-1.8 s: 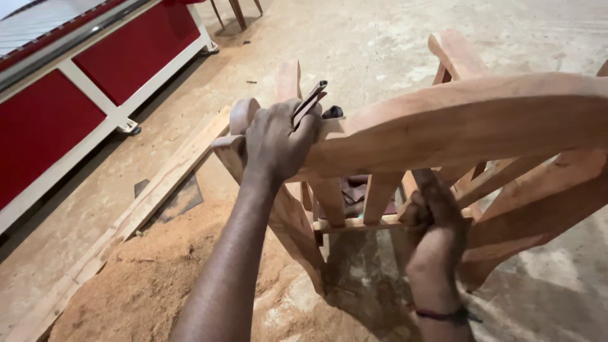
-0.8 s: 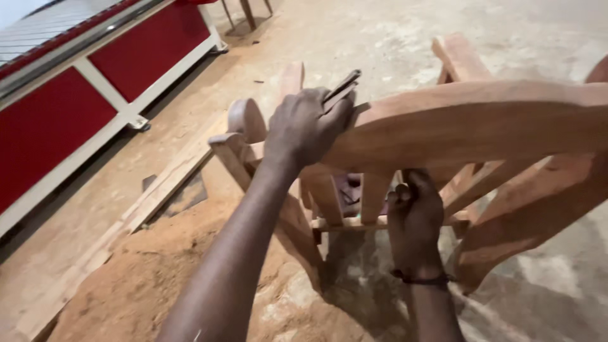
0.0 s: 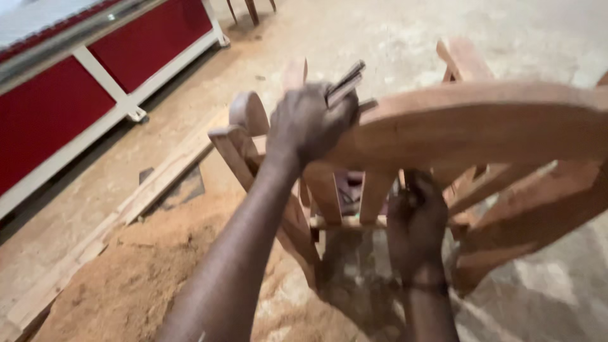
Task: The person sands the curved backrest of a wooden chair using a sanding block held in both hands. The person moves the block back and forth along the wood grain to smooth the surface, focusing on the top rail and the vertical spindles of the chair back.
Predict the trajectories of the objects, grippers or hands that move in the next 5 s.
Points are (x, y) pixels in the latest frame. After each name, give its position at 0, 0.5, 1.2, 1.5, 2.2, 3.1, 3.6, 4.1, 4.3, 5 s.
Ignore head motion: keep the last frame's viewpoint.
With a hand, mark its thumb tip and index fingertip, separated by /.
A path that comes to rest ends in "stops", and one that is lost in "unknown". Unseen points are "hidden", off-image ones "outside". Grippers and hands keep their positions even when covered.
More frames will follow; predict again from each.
single folded sandpaper piece: (411, 179) (415, 190) (412, 181) (412, 183) (420, 185) (432, 182) (438, 182) (429, 173) (439, 192) (420, 180)
left hand: (351, 101)/(336, 118) (349, 99)/(335, 116) (349, 102)/(340, 122) (352, 103)/(340, 117) (345, 96)/(337, 113) (348, 92)/(339, 113) (357, 96)/(345, 110) (349, 98)/(339, 119) stops
right hand: (419, 181)/(419, 177) (421, 190)/(415, 173) (424, 181)/(424, 171) (426, 181)/(425, 170) (450, 213)/(427, 171) (463, 211)/(439, 170) (470, 199)/(446, 166) (457, 182)/(443, 171) (470, 213)/(447, 190) (416, 184)/(420, 164)

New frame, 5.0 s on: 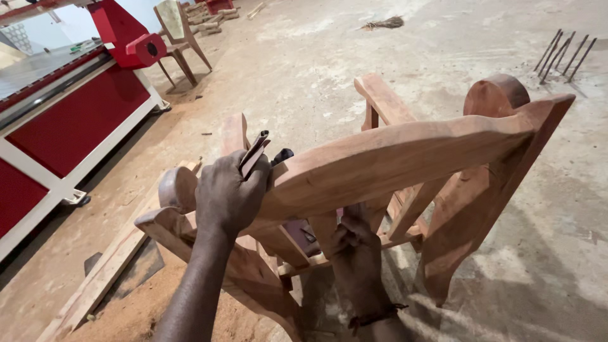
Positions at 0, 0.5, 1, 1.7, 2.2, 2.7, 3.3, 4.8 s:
right hand: (350, 217)/(349, 197) (368, 208)/(357, 194) (362, 207)/(359, 200) (379, 224)/(366, 202) (371, 217)/(361, 187) (366, 210)/(363, 197) (366, 203)/(359, 200) (370, 202)/(366, 195)

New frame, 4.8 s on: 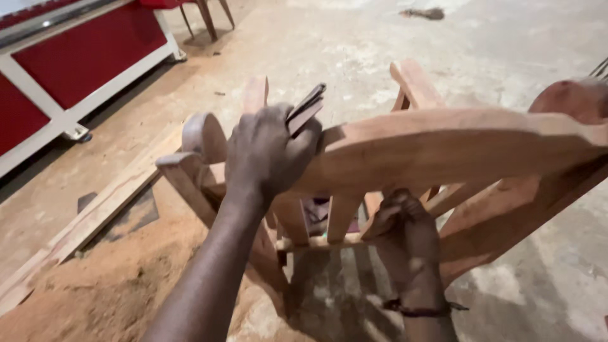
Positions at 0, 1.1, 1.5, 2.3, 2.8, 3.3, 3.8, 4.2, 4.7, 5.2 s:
single folded sandpaper piece: (393, 195) (391, 200) (374, 198) (381, 202) (378, 202) (382, 195) (397, 206) (395, 197) (392, 200) (395, 195)
left hand: (308, 128)/(297, 146) (311, 120)/(300, 133) (313, 124)/(299, 135) (313, 117)/(305, 131) (312, 121)/(301, 137) (311, 126)/(303, 140) (313, 125)/(298, 136) (315, 129)/(304, 139) (309, 128)/(300, 139) (314, 120)/(302, 133)
right hand: (404, 194)/(400, 186) (402, 210)/(394, 190) (384, 192)/(381, 186) (396, 212)/(385, 189) (387, 215)/(380, 198) (389, 192)/(392, 192) (402, 221)/(399, 189) (404, 195)/(403, 182) (392, 201)/(392, 188) (401, 200)/(396, 194)

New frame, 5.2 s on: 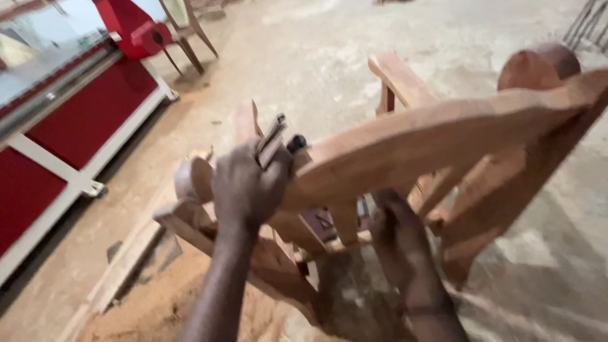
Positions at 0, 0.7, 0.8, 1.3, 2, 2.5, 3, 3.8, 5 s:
bunch of folded sandpaper strips: (270, 142) (263, 147) (266, 155) (269, 153) (420, 109) stops
single folded sandpaper piece: (382, 198) (368, 205) (370, 212) (371, 216) (445, 204) (436, 181) (425, 186) (425, 187) (431, 181)
left hand: (278, 150)/(272, 163) (276, 156)/(274, 168) (275, 156)/(274, 164) (280, 155)/(276, 167) (434, 121)/(390, 113) (440, 119)/(387, 125) (434, 118)/(385, 130) stops
right hand: (389, 201)/(383, 196) (378, 211)/(372, 204) (378, 217)/(370, 206) (395, 244)/(380, 230) (468, 219)/(450, 207) (434, 187)/(430, 167) (431, 199)/(425, 178) (428, 186)/(419, 168) (444, 181)/(434, 175)

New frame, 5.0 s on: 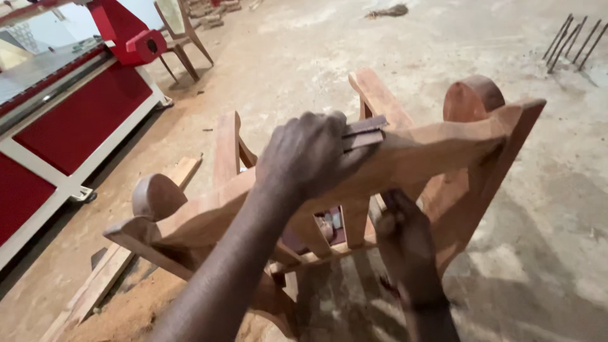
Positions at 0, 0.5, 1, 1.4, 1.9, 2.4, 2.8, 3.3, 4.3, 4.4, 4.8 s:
bunch of folded sandpaper strips: (364, 134) (362, 132) (359, 140) (360, 133) (356, 130) (355, 144) (356, 132) (364, 139) (359, 129) (359, 128) (364, 127)
single folded sandpaper piece: (390, 199) (399, 196) (401, 205) (392, 198) (392, 191) (399, 205) (388, 195) (389, 205) (402, 199) (395, 202) (376, 213)
right hand: (403, 198)/(393, 192) (411, 194)/(406, 186) (418, 219)/(404, 196) (401, 205)/(392, 180) (398, 187)/(394, 185) (406, 208)/(397, 197) (389, 194)/(389, 190) (395, 204)/(390, 198) (414, 207)/(394, 186) (404, 212)/(384, 187) (369, 235)/(366, 194)

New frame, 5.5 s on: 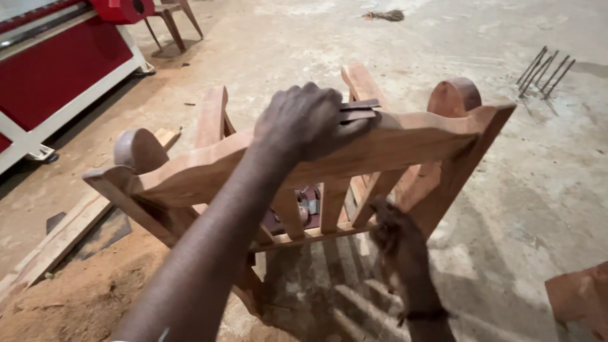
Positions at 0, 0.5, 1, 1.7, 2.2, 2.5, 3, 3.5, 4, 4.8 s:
bunch of folded sandpaper strips: (359, 111) (372, 110) (413, 124) (450, 128) (453, 129) (451, 130) (446, 125) (444, 135) (454, 134) (444, 128)
single folded sandpaper piece: (378, 205) (424, 179) (449, 180) (438, 180) (432, 178) (433, 181) (424, 173) (419, 182) (425, 188) (425, 180)
left hand: (372, 122)/(326, 133) (384, 116)/(335, 136) (423, 147)/(376, 134) (441, 135)/(411, 136) (449, 142)/(415, 139) (435, 139)/(412, 141) (425, 138)/(411, 142) (438, 141)/(407, 143) (457, 145)/(420, 139) (450, 139)/(413, 143)
right hand: (391, 211)/(378, 200) (429, 186)/(415, 167) (461, 189)/(456, 188) (447, 188)/(448, 206) (435, 182)/(429, 161) (439, 188)/(436, 170) (425, 174)/(421, 159) (424, 188)/(417, 168) (431, 197)/(426, 175) (430, 183)/(430, 188)

